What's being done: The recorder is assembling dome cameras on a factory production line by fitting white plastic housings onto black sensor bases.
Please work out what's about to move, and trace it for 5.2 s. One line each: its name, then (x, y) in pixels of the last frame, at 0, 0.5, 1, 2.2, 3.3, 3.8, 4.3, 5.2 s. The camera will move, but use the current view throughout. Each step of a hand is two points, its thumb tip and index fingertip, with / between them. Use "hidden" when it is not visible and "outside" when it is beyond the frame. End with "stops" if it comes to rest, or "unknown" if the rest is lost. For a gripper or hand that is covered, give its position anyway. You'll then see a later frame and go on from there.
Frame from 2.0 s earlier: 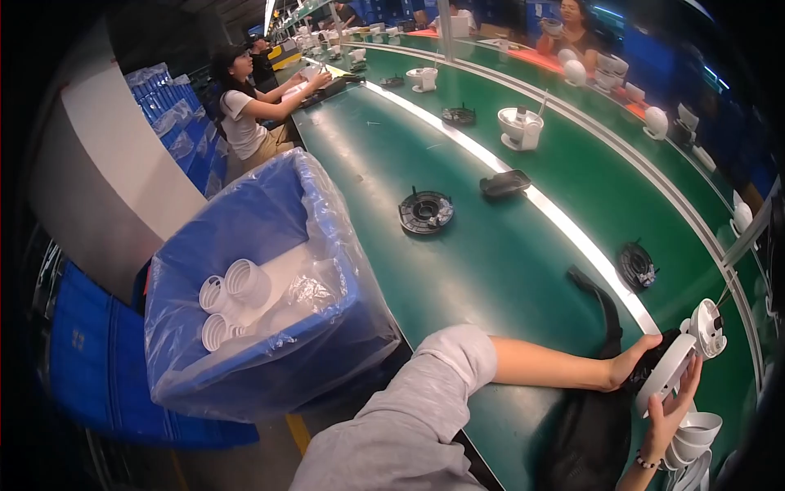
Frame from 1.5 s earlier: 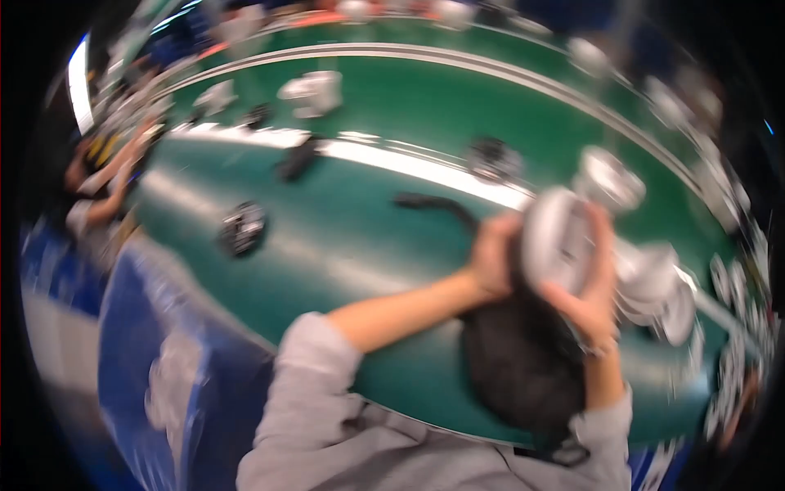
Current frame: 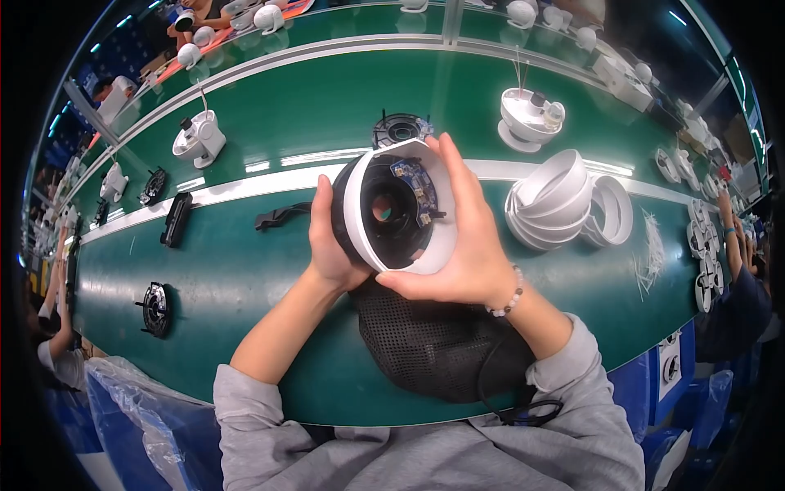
black sensor base: (383, 210) (303, 202) (268, 187) (302, 109) (199, 224) stops
white plastic housing ring: (400, 209) (267, 194) (200, 175) (296, 106) (141, 212) stops
black sensor base: (402, 130) (402, 130) (402, 130) (402, 130) (423, 138) (329, 91) (180, 191) (143, 198)
white plastic housing ring: (552, 182) (552, 182) (552, 182) (552, 182) (552, 182) (464, 195) (466, 101) (341, 280)
left hand: (319, 175)/(387, 164) (265, 177)/(362, 169) (299, 191)/(335, 166) (294, 101)/(291, 112) (428, 137)/(406, 115) (339, 87)/(332, 77) (211, 190)/(212, 161) (173, 202)/(178, 184)
right hand: (395, 269)/(449, 138) (342, 276)/(376, 139) (316, 245)/(344, 130) (470, 156)/(513, 132) (409, 204)/(465, 133) (433, 218)/(452, 185) (354, 218)/(366, 196) (250, 370)/(224, 237)

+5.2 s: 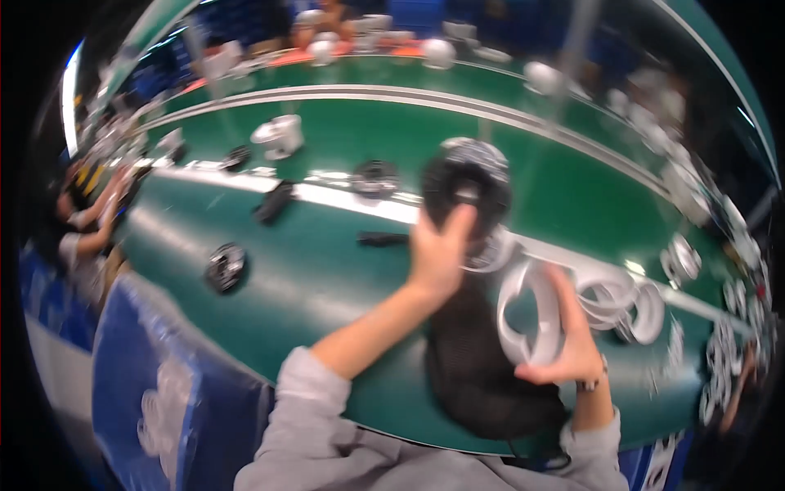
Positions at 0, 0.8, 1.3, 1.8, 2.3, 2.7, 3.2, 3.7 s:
black sensor base: (466, 190) (545, 252) (534, 245) (539, 248) (542, 251) (549, 253) (461, 156) (446, 178)
white plastic housing ring: (530, 315) (512, 257) (513, 253) (532, 260) (513, 260) (511, 261) (447, 155) (440, 177)
left hand: (470, 206)/(461, 188) (479, 216)/(528, 223) (484, 219)/(518, 217) (487, 225)/(529, 221) (474, 220)/(528, 223) (502, 253)/(533, 237) (421, 135)/(445, 139) (421, 159)/(407, 156)
right hand: (522, 369)/(553, 269) (511, 303)/(578, 212) (501, 292)/(569, 221) (532, 310)/(586, 208) (494, 301)/(570, 222) (492, 303)/(565, 219) (619, 251)/(638, 218) (641, 285)/(645, 289)

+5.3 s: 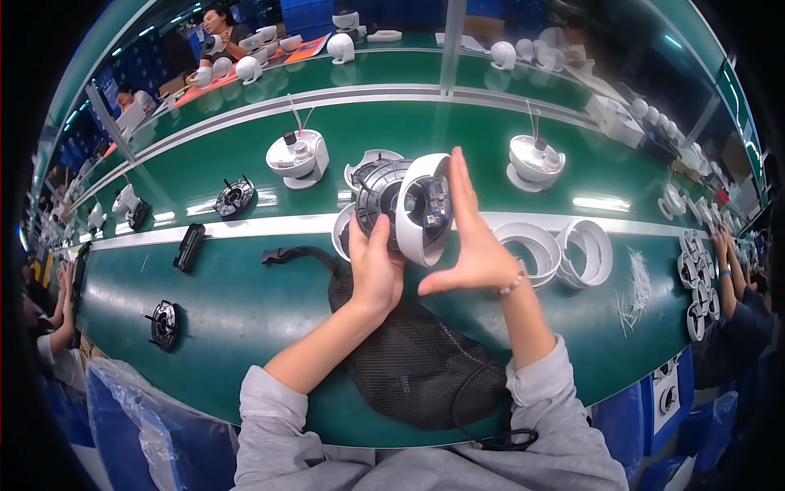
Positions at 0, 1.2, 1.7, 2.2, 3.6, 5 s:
black sensor base: (392, 205) (326, 214) (315, 227) (295, 234) (234, 240) (205, 251)
white plastic housing ring: (426, 209) (411, 197) (332, 223) (303, 230) (247, 242) (206, 249)
left hand: (381, 216)/(380, 199) (285, 183)/(352, 165) (298, 206)/(348, 184) (274, 210)/(322, 196) (220, 223)/(277, 201) (181, 222)/(223, 211)
right hand: (415, 275)/(460, 153) (408, 236)/(438, 153) (322, 273)/(385, 173) (327, 259)/(359, 153) (253, 301)/(285, 180) (201, 299)/(204, 203)

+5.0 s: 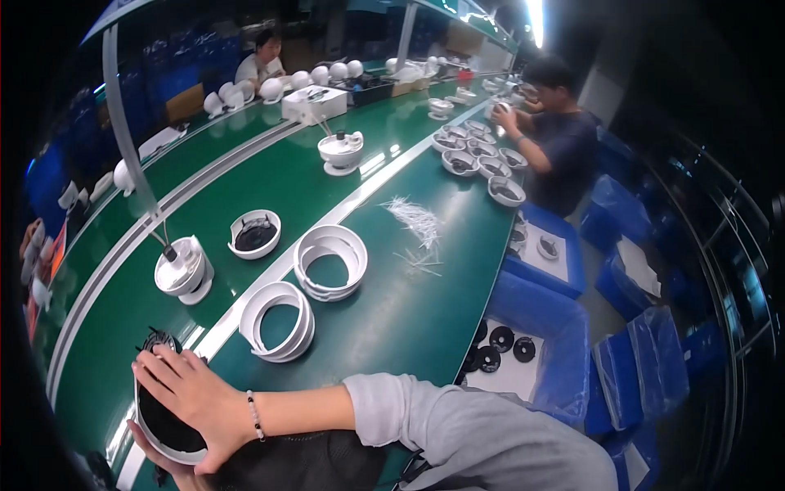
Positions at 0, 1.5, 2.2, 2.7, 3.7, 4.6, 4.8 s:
black sensor base: (172, 411) (143, 434) (111, 395) (125, 375) (155, 336) stops
white plastic housing ring: (169, 414) (146, 441) (110, 392) (125, 371) (156, 330) stops
white plastic housing ring: (330, 258) (330, 258) (330, 258) (299, 297) (259, 280) outside (191, 483)
left hand: (129, 419)/(148, 383) (150, 486)/(131, 408) (89, 398)/(103, 395) (119, 366)/(125, 383) (190, 302)/(197, 309) unknown
right hand: (206, 462)/(140, 363) (166, 422)/(133, 363) (152, 343)/(157, 303) (260, 310)/(255, 297) (251, 266)/(245, 255) outside/(186, 485) outside/(149, 460)

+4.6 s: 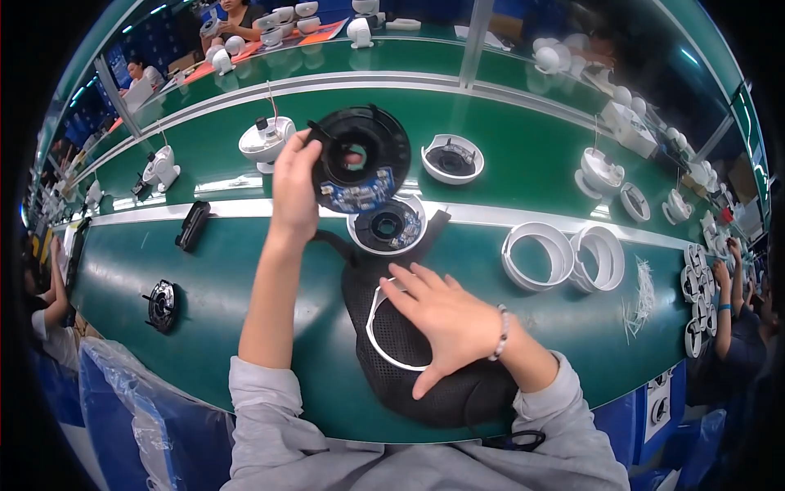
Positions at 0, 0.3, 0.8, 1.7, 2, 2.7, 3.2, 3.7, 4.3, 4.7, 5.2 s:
black sensor base: (358, 160) (382, 170) (420, 178) (337, 246) (296, 196) (298, 207) (263, 201) (253, 211) (240, 220) (196, 213) (198, 226)
white plastic housing ring: (405, 325) (451, 295) (516, 192) (389, 204) (410, 203) (359, 195) (351, 194) (293, 206) (246, 219) (237, 209) (212, 215)
left hand: (317, 141)/(332, 128) (345, 141)/(359, 128) (398, 192)/(399, 161) (316, 208)/(378, 200) (301, 229)/(267, 151) (252, 182)/(316, 185) (243, 239)/(270, 183) (212, 183)/(266, 179) (199, 196)/(241, 185) (168, 241)/(194, 165) (163, 194)/(208, 183)
right hand: (422, 385)/(395, 281) (474, 360)/(441, 239) (500, 217)/(514, 146) (346, 252)/(406, 135) (418, 174)/(386, 163) (285, 237)/(358, 131) (292, 199)/(337, 150) (227, 258)/(298, 152) (222, 287)/(233, 157) (179, 244)/(257, 168) (165, 269)/(201, 163)

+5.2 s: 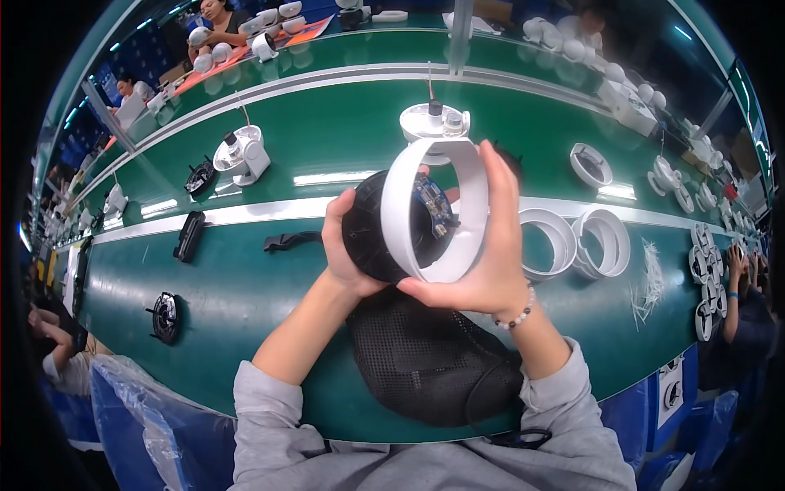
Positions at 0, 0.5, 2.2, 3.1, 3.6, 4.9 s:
black sensor base: (396, 226) (372, 227) (396, 127) stops
white plastic housing ring: (435, 212) (376, 226) (397, 127) stops
black sensor base: (507, 166) (507, 166) (507, 166) (545, 132) hidden (255, 229)
white plastic housing ring: (601, 243) (601, 243) (540, 224) (551, 238) (577, 322) (255, 224)
left hand: (352, 182)/(427, 173) (332, 181)/(391, 178) (414, 86)/(428, 73) (536, 133)/(539, 124) unknown
right hand: (406, 286)/(484, 150) (370, 290)/(418, 166) (552, 206)/(565, 197) (575, 212)/(576, 210) (604, 311)/(605, 302) (270, 261)/(358, 152)

